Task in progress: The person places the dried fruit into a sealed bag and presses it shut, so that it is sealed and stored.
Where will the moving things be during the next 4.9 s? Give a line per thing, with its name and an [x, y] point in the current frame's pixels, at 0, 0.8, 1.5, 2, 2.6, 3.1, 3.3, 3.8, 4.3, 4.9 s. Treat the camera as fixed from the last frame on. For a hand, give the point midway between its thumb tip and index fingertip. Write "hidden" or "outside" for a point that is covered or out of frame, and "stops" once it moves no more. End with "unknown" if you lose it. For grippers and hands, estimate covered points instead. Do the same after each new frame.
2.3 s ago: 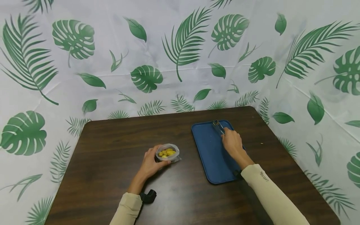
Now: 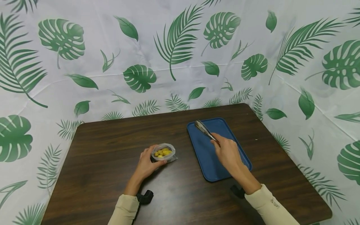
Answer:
metal tongs: [209, 134] [201, 138] [194, 140] [188, 141] [181, 146] [176, 145] [174, 145] [180, 143] [188, 142] [199, 142]
piece of yellow dried fruit: [197, 124] [189, 128] [183, 130] [176, 133] [169, 137] [163, 138] [163, 148] hidden hidden hidden
right hand: [212, 137] [203, 141] [198, 142] [193, 145] [185, 149] [181, 149] [180, 148] [184, 145] [192, 145] [202, 144]

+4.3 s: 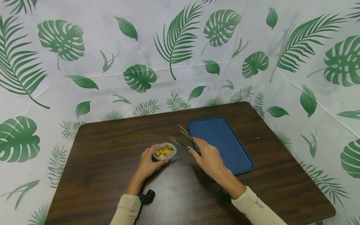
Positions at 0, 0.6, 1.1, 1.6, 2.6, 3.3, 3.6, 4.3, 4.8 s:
metal tongs: [188, 142] [199, 141] [211, 140] [220, 138] [237, 135] [247, 134] [251, 135] [254, 142] [254, 142]
right hand: [193, 144] [203, 143] [214, 142] [222, 140] [239, 134] [250, 133] [253, 134] [222, 134] [202, 139]

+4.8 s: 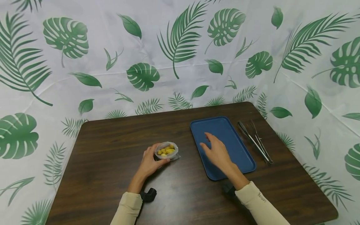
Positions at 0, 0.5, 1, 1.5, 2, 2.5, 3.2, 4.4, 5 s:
left hand: [167, 151] [167, 151] [168, 152] [166, 149] [160, 147] [164, 151] [160, 148] [163, 142] [155, 131]
right hand: [204, 138] [187, 145] [179, 149] [180, 147] [178, 148] [178, 149] [178, 149] [185, 139] [181, 157]

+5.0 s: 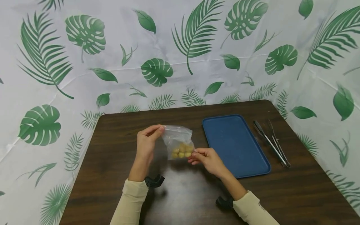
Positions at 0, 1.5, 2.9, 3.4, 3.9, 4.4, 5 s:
clear zip bag of dried fruit: [179, 143] [182, 143] [185, 139] [187, 149] [187, 160] [188, 162] [188, 167]
left hand: [167, 127] [165, 125] [180, 158] [174, 144] [178, 154] [179, 156] [188, 160]
right hand: [191, 155] [193, 134] [200, 122] [198, 135] [205, 148] [202, 154] [193, 159]

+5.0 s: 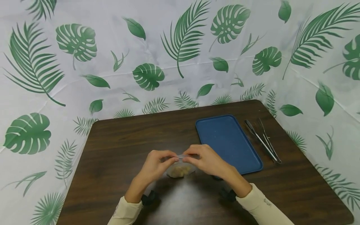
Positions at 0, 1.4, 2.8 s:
clear zip bag of dried fruit: [180, 167] [181, 167] [182, 157]
left hand: [180, 160] [173, 160] [171, 141]
right hand: [185, 159] [192, 159] [188, 138]

